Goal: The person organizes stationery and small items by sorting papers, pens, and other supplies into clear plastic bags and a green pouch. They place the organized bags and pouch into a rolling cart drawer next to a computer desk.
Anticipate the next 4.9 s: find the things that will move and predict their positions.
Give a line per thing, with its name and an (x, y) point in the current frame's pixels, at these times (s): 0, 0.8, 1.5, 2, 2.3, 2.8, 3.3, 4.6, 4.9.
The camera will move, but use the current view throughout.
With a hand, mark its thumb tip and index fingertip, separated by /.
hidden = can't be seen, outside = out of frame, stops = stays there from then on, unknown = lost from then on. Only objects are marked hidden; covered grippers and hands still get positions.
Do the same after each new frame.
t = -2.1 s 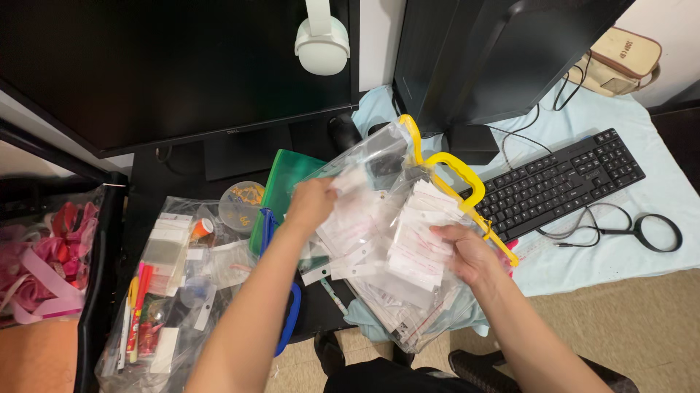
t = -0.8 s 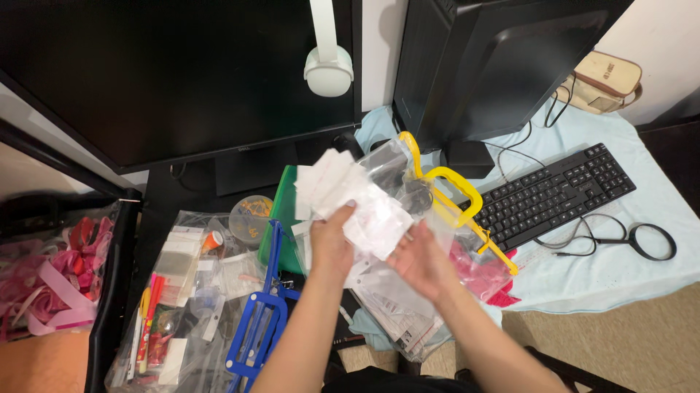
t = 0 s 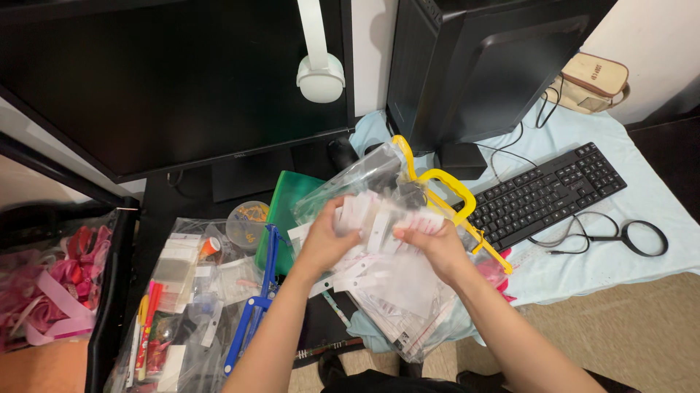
stack of small white plastic packets: (382, 224) (383, 250) (387, 244) (385, 253) (434, 273) (438, 237) (415, 221) (453, 225) (397, 210)
small clear packet with white header: hidden hidden hidden hidden (342, 232) (352, 229) (353, 210) hidden hidden
small clear packet with white header: hidden hidden hidden hidden hidden hidden hidden (349, 225) (351, 205)
left hand: (362, 233)/(351, 196) (384, 273)/(354, 215) (407, 292)/(401, 234) (383, 252)/(364, 187) (440, 275)/(423, 209) (360, 243)/(325, 219) (346, 216)/(339, 208) (336, 219)/(331, 213) (350, 195)/(347, 187)
right hand: (399, 234)/(400, 223) (399, 262)/(403, 247) (404, 255)/(394, 244) (425, 261)/(392, 254) (444, 280)/(418, 265) (437, 241)/(425, 233) (418, 223)/(405, 214) (461, 228)/(447, 214) (408, 204)/(393, 196)

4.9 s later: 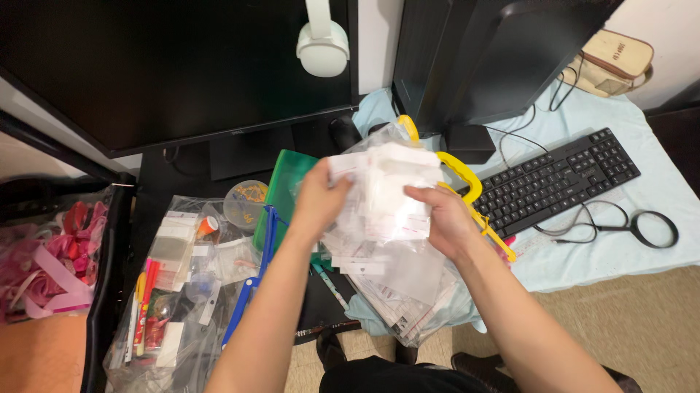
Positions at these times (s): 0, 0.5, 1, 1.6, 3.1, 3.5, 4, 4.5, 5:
stack of small white plastic packets: (400, 194) (455, 188) (433, 217) (385, 221) (369, 236) (382, 227) (381, 222) (415, 229) (462, 201)
left hand: (351, 177)/(348, 169) (349, 242)/(345, 197) (335, 231)/(330, 207) (357, 216)/(368, 193) (304, 245)/(312, 217) (290, 223)/(299, 212) (328, 190)/(356, 204) (401, 229)/(391, 204) (315, 220)/(306, 212)
right hand: (411, 189)/(396, 180) (466, 194)/(456, 184) (443, 225)/(433, 205) (399, 215)/(389, 202) (378, 239)/(373, 228) (391, 231)/(380, 217) (390, 217)/(376, 212) (418, 227)/(407, 223) (473, 202)/(457, 194)

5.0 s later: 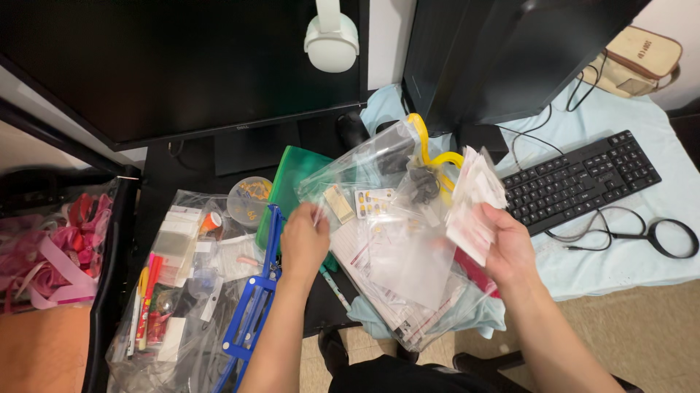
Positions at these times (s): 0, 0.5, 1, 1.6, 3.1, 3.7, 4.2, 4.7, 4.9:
stack of small white plastic packets: (475, 204) (503, 217) (523, 221) (495, 218) (477, 207) (486, 213) (489, 198) (474, 209) (464, 198)
folded frosted plastic sheet: (411, 262) (411, 262) (411, 262) (411, 262) (411, 262) (441, 243) (382, 219) (326, 230) (331, 207)
left hand: (324, 219)/(316, 211) (404, 233)/(389, 218) (387, 208)/(382, 202) (434, 173)/(437, 171) (395, 224)/(367, 202) (413, 237)/(415, 226) (339, 221)/(339, 208) (292, 259)/(288, 248) (305, 236)/(311, 223)
right hand: (486, 206)/(469, 197) (514, 221)/(501, 212) (535, 227)/(522, 214) (511, 231)/(495, 211) (486, 213)/(473, 200) (496, 218)/(481, 209) (503, 199)/(482, 194) (488, 211)/(468, 205) (480, 202)/(462, 190)

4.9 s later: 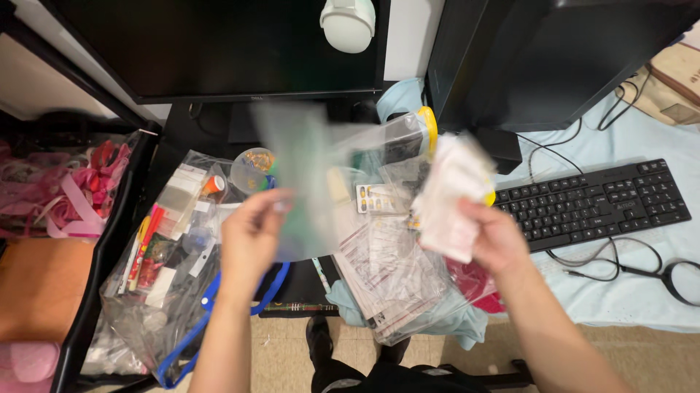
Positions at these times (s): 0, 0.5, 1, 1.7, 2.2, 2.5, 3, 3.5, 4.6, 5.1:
stack of small white plastic packets: (452, 198) (534, 173) (409, 233) (376, 224) (315, 222) (244, 212) (247, 225) (237, 228) (265, 205) (322, 220)
folded frosted plastic sheet: (300, 181) (359, 251) (337, 229) (358, 232) (317, 223) (249, 213) (250, 226) (245, 230) (270, 206) (328, 217)
clear plastic bag with yellow sticker sheets: (389, 226) (389, 226) (389, 226) (389, 226) (389, 226) (389, 226) (389, 226) (380, 225) (391, 183) (366, 205)
left hand: (279, 209)/(288, 198) (308, 254)/(312, 256) (279, 231)/(287, 235) (301, 225)/(317, 225) (304, 223)/(312, 210) (222, 216)/(249, 204) (220, 220)/(245, 211) (217, 217)/(245, 212) (240, 192)/(271, 185) (308, 204)/(327, 201)
right hand: (466, 204)/(452, 190) (535, 210)/(515, 187) (409, 230)/(407, 220) (366, 222)/(392, 205) (309, 220)/(328, 185) (404, 206)/(413, 193) (385, 254)/(435, 224) (366, 264)/(417, 218) (436, 187)/(437, 180) (387, 185)/(324, 203)

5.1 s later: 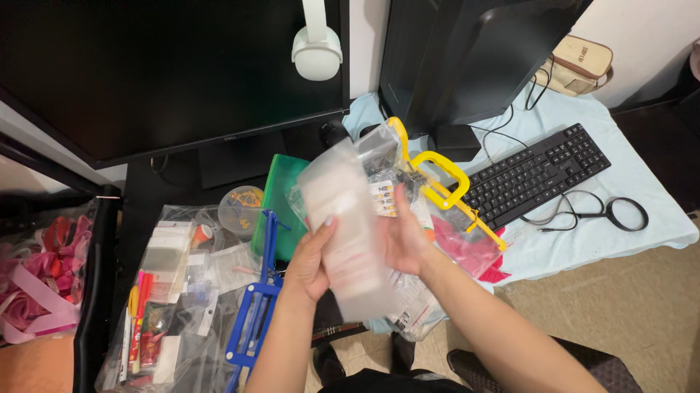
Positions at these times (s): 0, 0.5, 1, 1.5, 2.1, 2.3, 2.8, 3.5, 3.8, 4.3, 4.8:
stack of small white plastic packets: (346, 235) (382, 231) (362, 234) (354, 231) (375, 227) (433, 177) (476, 211) (433, 187) (447, 172) (395, 183) (395, 190)
folded frosted plastic sheet: (346, 231) (386, 233) (368, 237) (359, 237) (377, 230) (435, 177) (480, 211) (433, 187) (447, 172) (395, 183) (395, 190)
clear plastic bag with yellow sticker sheets: (389, 210) (389, 210) (389, 210) (389, 210) (389, 210) (389, 210) (389, 210) (389, 210) (392, 212) (359, 236) (370, 228)
left hand: (331, 222)/(342, 216) (372, 218)/(367, 206) (339, 207)/(337, 200) (350, 226)/(337, 211) (368, 234)/(336, 215) (414, 279)/(404, 242) (413, 267)/(399, 241) (417, 289)/(408, 256) (407, 259)/(406, 254) (368, 289)/(366, 277) (405, 283)/(387, 264)
right hand: (402, 186)/(343, 218) (401, 225)/(392, 209) (394, 247)/(383, 232) (387, 247)/(378, 235) (401, 239)/(398, 215) (456, 187)/(451, 171) (496, 216)/(482, 205) (445, 191)/(427, 190) (459, 177)/(437, 177) (409, 186)/(387, 184) (406, 197)/(391, 197)

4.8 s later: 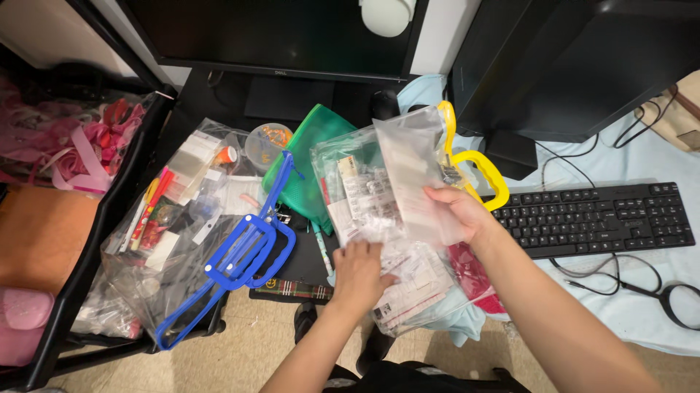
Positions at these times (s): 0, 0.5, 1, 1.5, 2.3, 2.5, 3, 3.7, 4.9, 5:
stack of small white plastic packets: (420, 180) (402, 232) (447, 315) (447, 347) (452, 346) (467, 347) (454, 349) (436, 304) (385, 240) (383, 238)
folded frosted plastic sheet: (420, 180) (402, 234) (447, 315) (444, 345) (449, 345) (465, 346) (452, 348) (436, 304) (388, 242) (385, 240)
clear plastic bag with yellow sticker sheets: (366, 202) (380, 210) (395, 220) (396, 276) (395, 281) (402, 282) (410, 277) (407, 285) (400, 316) (395, 307)
left hand: (391, 273)/(382, 248) (385, 286)/(378, 275) (384, 261)/(378, 260) (395, 263)/(392, 253) (399, 290)/(419, 266) (393, 291)/(418, 271) (402, 291)/(427, 267) (389, 295)/(426, 265) (402, 314)/(433, 278) (397, 308)/(426, 273)
right hand: (427, 191)/(414, 185) (420, 235)/(412, 223) (461, 312)/(460, 285) (459, 338)/(455, 312) (464, 341)/(448, 304) (475, 341)/(462, 309) (461, 340)/(443, 319) (452, 301)/(446, 275) (413, 277)/(412, 271) (415, 280)/(411, 275)

